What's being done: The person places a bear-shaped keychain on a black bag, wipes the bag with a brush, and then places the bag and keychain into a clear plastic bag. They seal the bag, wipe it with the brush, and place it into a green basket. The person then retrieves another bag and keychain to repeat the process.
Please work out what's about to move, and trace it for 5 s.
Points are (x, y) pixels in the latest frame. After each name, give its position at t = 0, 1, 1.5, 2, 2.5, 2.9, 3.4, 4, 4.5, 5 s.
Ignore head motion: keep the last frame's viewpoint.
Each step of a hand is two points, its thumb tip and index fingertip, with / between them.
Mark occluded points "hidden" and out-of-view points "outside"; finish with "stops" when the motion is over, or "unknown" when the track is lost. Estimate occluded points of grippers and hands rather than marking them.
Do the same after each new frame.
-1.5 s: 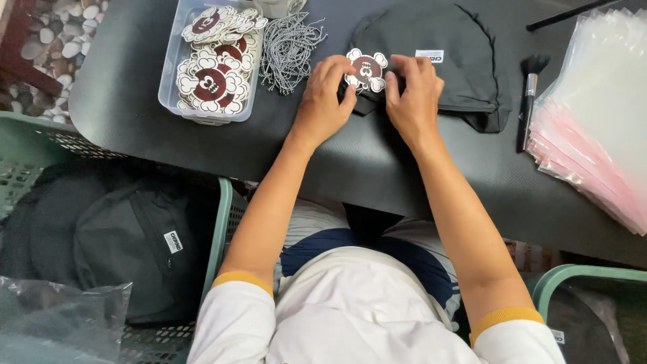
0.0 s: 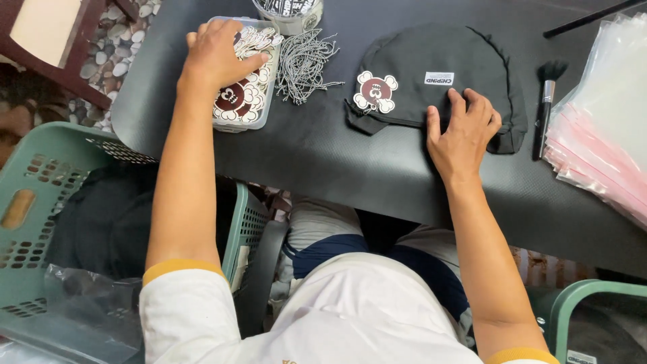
bear-shaped keychain tag: (375, 92) (375, 92) (375, 92) (375, 90) (380, 85) (378, 86) (375, 88) (377, 89) (379, 88) (388, 89)
black makeup brush: (546, 104) (546, 104) (546, 104) (546, 104) (546, 104) (546, 104) (548, 100) (442, 57) (549, 88) (573, 80)
left hand: (266, 57)/(242, 28) (241, 85)/(248, 74) (259, 79)/(253, 57) (369, 111)/(369, 89) (367, 97)/(367, 82) (374, 101)/(364, 84) (376, 101)/(358, 85) (384, 111)/(361, 87) stops
right hand: (433, 109)/(451, 94) (431, 109)/(451, 93) (431, 110)/(451, 93) (388, 112)/(400, 96) (389, 107)/(390, 88) (489, 92)/(511, 79) (544, 114)/(562, 110) (454, 79)/(447, 57) (560, 125)/(565, 88) (573, 111)/(571, 83)

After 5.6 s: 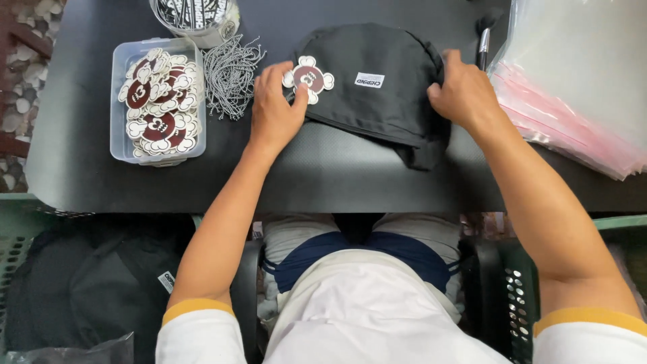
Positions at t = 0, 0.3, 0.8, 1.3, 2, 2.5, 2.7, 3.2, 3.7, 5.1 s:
black fabric bag: (372, 86) (383, 102) (382, 103) (383, 101) (380, 99) (381, 100) (380, 101) (375, 109) stops
bear-shaped keychain tag: (308, 79) (326, 62) (343, 51) stops
black makeup brush: (482, 56) (482, 54) (469, 23) (412, 14) (406, 124) (459, 116) (480, 93) (404, 33) (430, 27) (474, 68)
left hand: (302, 86)/(291, 66) (315, 54)/(317, 42) (334, 100)/(312, 85) (329, 89)/(322, 60) (329, 79)/(325, 49) (356, 138)/(353, 115) (352, 165)/(348, 135) (350, 91)/(334, 58) (350, 88)/(339, 62) (345, 91)/(334, 60)
right hand: (440, 87)/(449, 60) (479, 78)/(505, 66) (474, 39)/(478, 18) (424, 18)/(427, 12) (434, 132)/(423, 123) (492, 119)/(492, 118) (503, 95)/(516, 106) (423, 41)/(422, 32) (454, 24)/(462, 25) (553, 69)/(551, 61)

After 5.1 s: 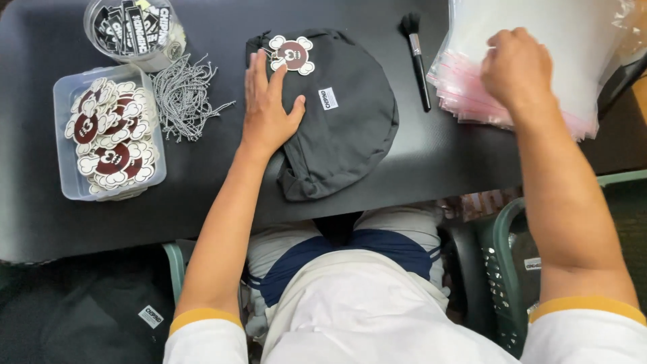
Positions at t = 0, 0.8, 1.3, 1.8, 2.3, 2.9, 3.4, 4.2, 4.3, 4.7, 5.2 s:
black fabric bag: (332, 111) (336, 116) (323, 122) (323, 122) (323, 122) (323, 122) (323, 122) (335, 127) (336, 128) (334, 119) (321, 107)
clear plastic zip bag: (526, 51) (535, 48) (436, 43) (351, 58) (310, 18) outside (301, 12) stops
left hand: (301, 97)/(286, 68) (352, 192)/(359, 174) (371, 104)/(335, 46) (294, 92)/(246, 50) (247, 52)/(250, 41) (246, 29)/(238, 21) (255, 47)/(243, 38) (258, 62)/(249, 53) (258, 61)/(250, 53) (255, 58)/(248, 49) (260, 63)/(260, 55)
right hand: (494, 52)/(492, 44) (532, 72)/(531, 78) (433, 88)/(435, 87) (338, 114)/(326, 111) (371, 14)/(375, 25) (353, 2)/outside (358, 36)/(371, 21) (359, 56)/(382, 58) (359, 71)/(378, 65) (369, 57)/(377, 62) (359, 59)/(383, 14)

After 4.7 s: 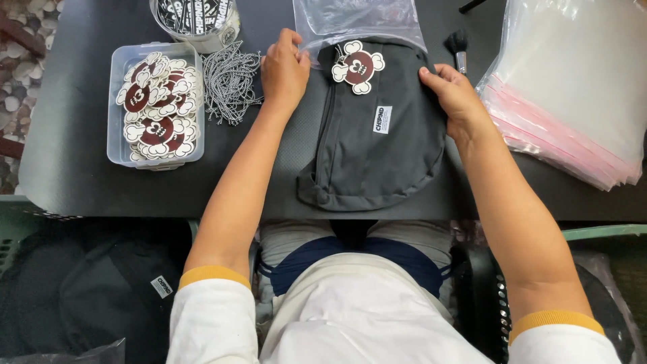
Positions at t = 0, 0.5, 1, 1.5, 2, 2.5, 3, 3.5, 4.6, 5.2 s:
black fabric bag: (379, 125) (362, 112) (364, 130) (366, 122) (367, 115) (368, 108) (364, 120) (367, 84) (362, 68) (365, 61)
clear plastic zip bag: (358, 18) (357, 21) (374, 38) (365, 35) (360, 33) (353, 31) (364, 48) (364, 47) (359, 52) (361, 54)
left hand: (304, 54)/(299, 44) (308, 60)/(310, 52) (319, 98)/(320, 90) (320, 101)/(319, 92) (319, 109)/(319, 101) (319, 108)/(317, 99) (318, 121)/(314, 111) (314, 116)/(313, 107) (315, 109)/(311, 102) (309, 118)/(312, 120)
right hand: (419, 70)/(426, 76) (406, 70)/(437, 29) (415, 95)/(435, 93) (426, 116)/(441, 100) (435, 104)/(448, 95) (420, 100)/(431, 84) (374, 199)/(380, 154) (395, 142)/(392, 140) (336, 147)/(345, 110) (355, 131)/(355, 112)

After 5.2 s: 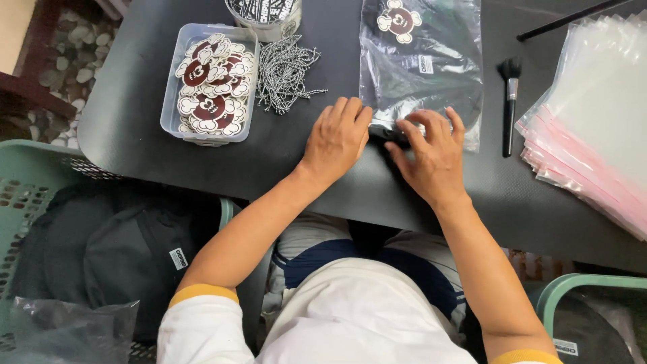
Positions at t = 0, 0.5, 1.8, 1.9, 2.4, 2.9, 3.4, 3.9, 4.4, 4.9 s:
clear plastic zip bag: (422, 63) (421, 59) (423, 63) (423, 62) (430, 57) (430, 57) (434, 52) (426, 63) (424, 61) (420, 70)
black and white logo sticker: hidden hidden hidden hidden (429, 135) (464, 126) (428, 101) (404, 86) stops
left hand: (357, 118)/(361, 120) (354, 100)/(343, 91) outside unknown
right hand: (399, 138)/(405, 119) (407, 142)/(419, 126) (458, 131)/(462, 130) (462, 129)/(468, 125) (435, 145)/(439, 134) (480, 144)/(490, 143) (432, 128)/(429, 115) (458, 148)/(475, 129) (415, 132)/(426, 124) (440, 141)/(445, 123)

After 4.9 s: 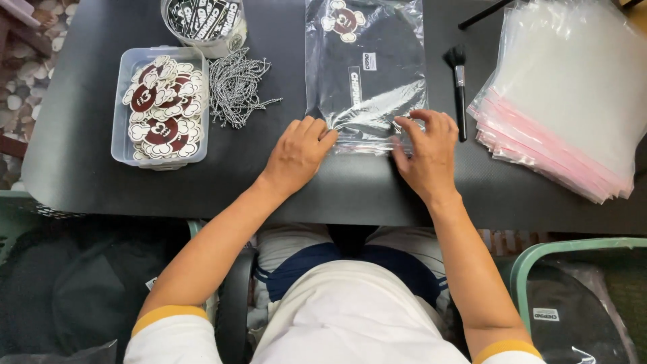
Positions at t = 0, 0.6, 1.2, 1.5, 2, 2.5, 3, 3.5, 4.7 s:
left hand: (324, 135)/(328, 139) (309, 147)/(303, 124) (307, 142)/(307, 132) (344, 146)/(352, 142) (347, 151)/(339, 154) (226, 65)/(217, 64) (169, 67)/(151, 64) (226, 33)/(221, 38) (390, 146)/(386, 151)
right hand: (397, 137)/(398, 120) (430, 147)/(444, 119) (431, 151)/(427, 147) (429, 149)/(425, 148) (434, 144)/(434, 140) (438, 129)/(438, 129) (437, 130)/(436, 131) (439, 132)/(439, 129) (430, 147)/(437, 157)

